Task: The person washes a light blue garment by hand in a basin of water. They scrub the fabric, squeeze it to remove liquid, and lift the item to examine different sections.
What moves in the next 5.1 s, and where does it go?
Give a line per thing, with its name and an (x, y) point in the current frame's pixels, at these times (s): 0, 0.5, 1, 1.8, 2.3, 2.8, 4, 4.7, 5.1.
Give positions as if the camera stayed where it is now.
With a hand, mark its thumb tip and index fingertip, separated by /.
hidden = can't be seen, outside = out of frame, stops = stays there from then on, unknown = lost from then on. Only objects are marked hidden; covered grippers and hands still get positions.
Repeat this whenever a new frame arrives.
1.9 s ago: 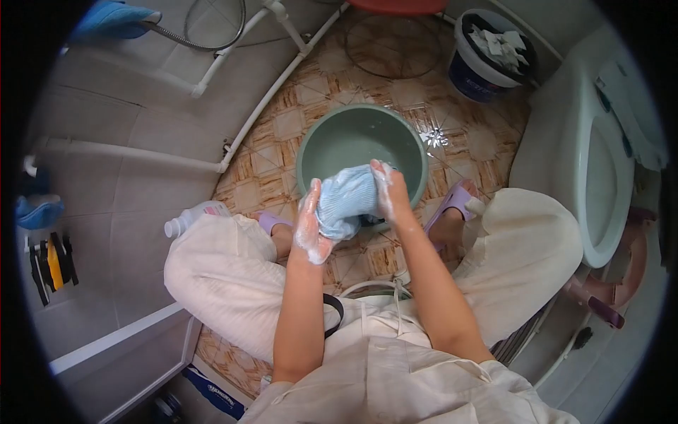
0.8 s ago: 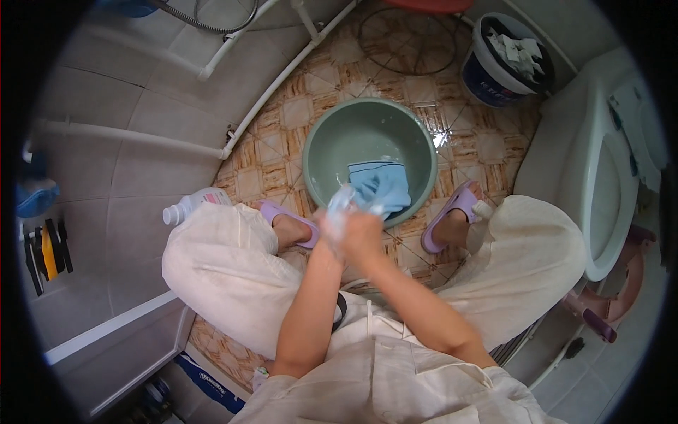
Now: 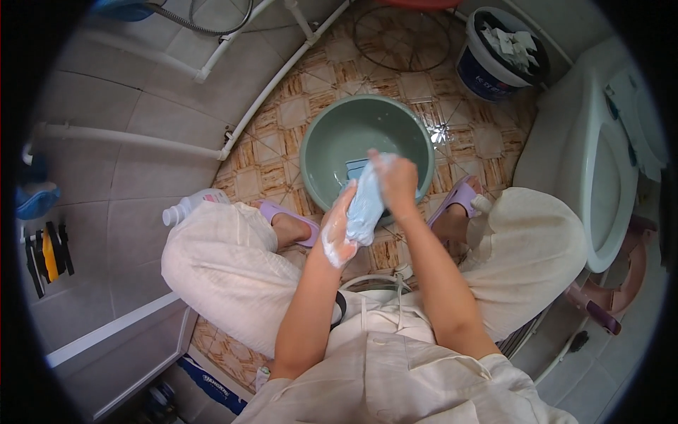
light blue garment: (366, 198) (357, 190) (369, 188) (375, 187) (364, 187) (369, 184) (371, 184) (375, 181) (368, 189)
left hand: (353, 179)/(368, 180) (344, 176)/(352, 173) (341, 190)/(356, 192) (367, 216)/(361, 197) (338, 197)/(355, 193) (354, 197)/(371, 192) (348, 204)/(360, 198) (355, 197)/(367, 193) (355, 196)/(366, 192)
right hand: (370, 160)/(383, 170) (372, 159)/(369, 161) (344, 182)/(353, 187) (408, 134)/(392, 146) (319, 220)/(337, 220) (340, 195)/(353, 196) (341, 197)/(351, 198) (343, 194)/(349, 187) (352, 186)/(360, 181)

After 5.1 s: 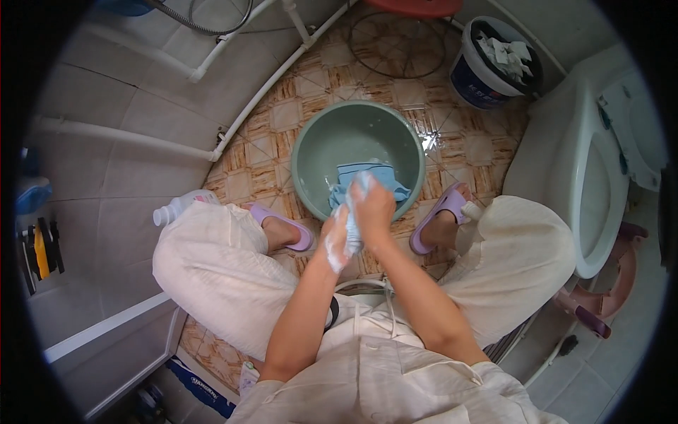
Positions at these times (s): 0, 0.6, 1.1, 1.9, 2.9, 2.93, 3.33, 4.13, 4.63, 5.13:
left hand: (348, 200)/(358, 196) (348, 194)/(363, 194) (344, 205)/(359, 201) (352, 211)/(355, 202) (342, 206)/(347, 202) (342, 206)/(346, 202) (313, 181)/(327, 175) (346, 198)/(356, 196) (335, 192)/(347, 188) (347, 197)/(358, 188)
right hand: (344, 191)/(353, 185) (374, 165)/(374, 163) (347, 189)/(353, 186) (342, 194)/(348, 190) (331, 205)/(337, 194) (331, 205)/(336, 195) (391, 153)/(384, 154) (334, 199)/(343, 197) (348, 186)/(347, 186) (338, 193)/(346, 193)

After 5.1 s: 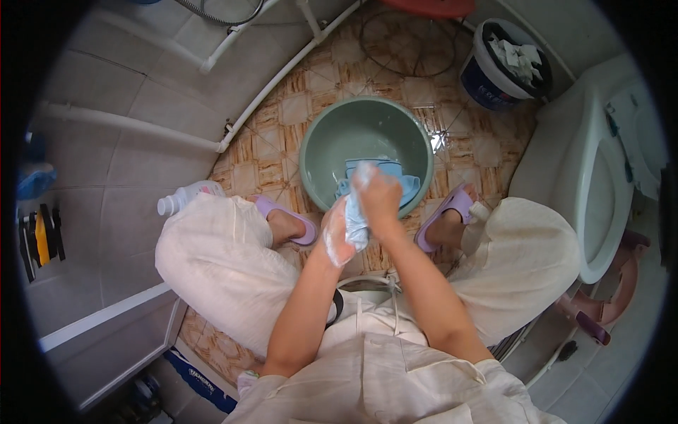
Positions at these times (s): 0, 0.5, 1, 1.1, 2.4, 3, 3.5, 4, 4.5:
light blue garment: (367, 193) (360, 191) (365, 189) (350, 189) (363, 186) (351, 188) (353, 200) (352, 175) (353, 185)
left hand: (354, 193)/(365, 184) (347, 196)/(357, 192) (334, 184)/(349, 180) (330, 191)/(344, 187) (337, 184)/(357, 184) (325, 188)/(328, 177) (334, 197)/(336, 199) (334, 180)/(351, 176) (340, 158)/(342, 152)
right hand: (346, 188)/(354, 189) (334, 198)/(341, 196) (350, 188)/(349, 186) (319, 212)/(326, 203) (334, 190)/(348, 189) (370, 176)/(375, 176) (368, 184)/(377, 187) (342, 186)/(359, 169) (355, 168)/(365, 158)

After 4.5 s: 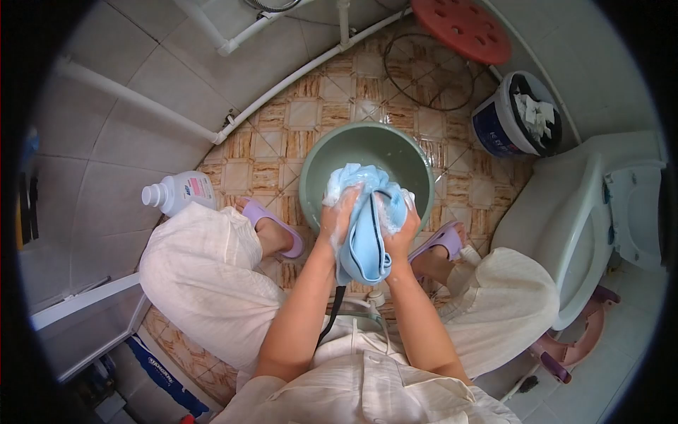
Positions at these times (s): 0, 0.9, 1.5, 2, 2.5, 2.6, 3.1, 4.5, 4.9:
light blue garment: (366, 216) (362, 198) (378, 188) (378, 191) (365, 217) (364, 215) (360, 208) (343, 201) (358, 205)
left hand: (358, 187)/(359, 180) (347, 182)/(352, 179) (359, 175)/(361, 151) (287, 172)/(314, 175) (354, 218)/(361, 209) (349, 215)/(352, 205) (340, 205)/(335, 195) (362, 241)/(357, 212) (355, 226)/(344, 205)
right hand: (372, 201)/(384, 192) (364, 196)/(375, 188) (374, 179)/(382, 171) (429, 197)/(433, 176) (365, 204)/(370, 205) (369, 203)/(376, 203) (385, 195)/(380, 205) (352, 178)/(360, 163) (347, 203)/(354, 192)

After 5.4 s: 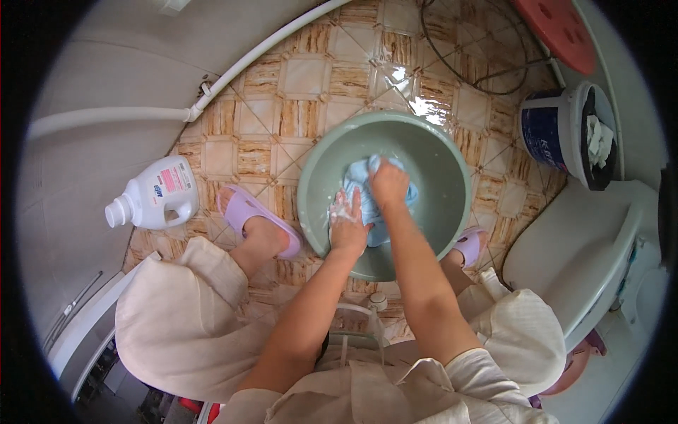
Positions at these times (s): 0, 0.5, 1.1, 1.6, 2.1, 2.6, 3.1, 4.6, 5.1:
light blue garment: (371, 197) (372, 199) (371, 198) (385, 197) (377, 203) (373, 201) (376, 198) (384, 196) (376, 198)
left hand: (368, 224)/(352, 190) (368, 224)/(354, 190) (365, 223)/(352, 190) (360, 225)/(358, 199) (372, 249)/(364, 217) (366, 232)/(350, 195) (371, 233)/(352, 193) (348, 213)/(343, 220) unknown
right hand: (371, 172)/(380, 168) (374, 163)/(380, 162) (380, 170)/(391, 159) (420, 154)/(410, 159) (393, 180)/(406, 167) (373, 184)/(384, 175) (384, 175)/(393, 166) (436, 178)/(428, 169) (386, 174)/(400, 169)

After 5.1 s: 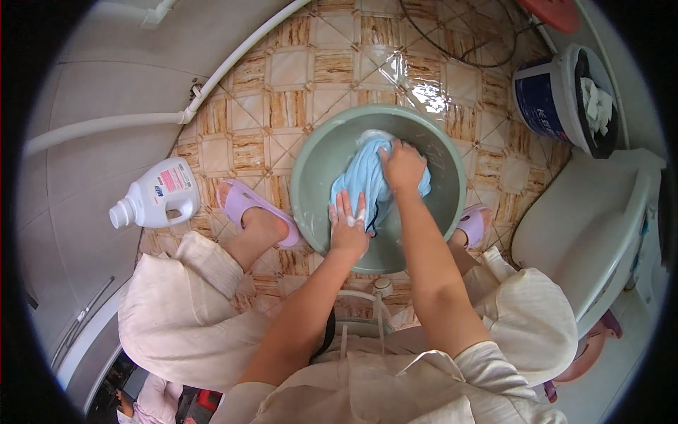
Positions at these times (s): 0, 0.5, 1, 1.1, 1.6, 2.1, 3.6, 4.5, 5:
light blue garment: (371, 181) (364, 179) (368, 187) (374, 188) (378, 181) (360, 193) (352, 215) (364, 227) (365, 218)
right hand: (378, 156)/(393, 150) (359, 161)/(370, 154) (386, 154)/(396, 150) (398, 172)/(417, 168) (429, 168)/(433, 150) (380, 154)/(389, 156) (382, 244)/(401, 209) (389, 220)/(401, 219) (369, 226)/(379, 223)

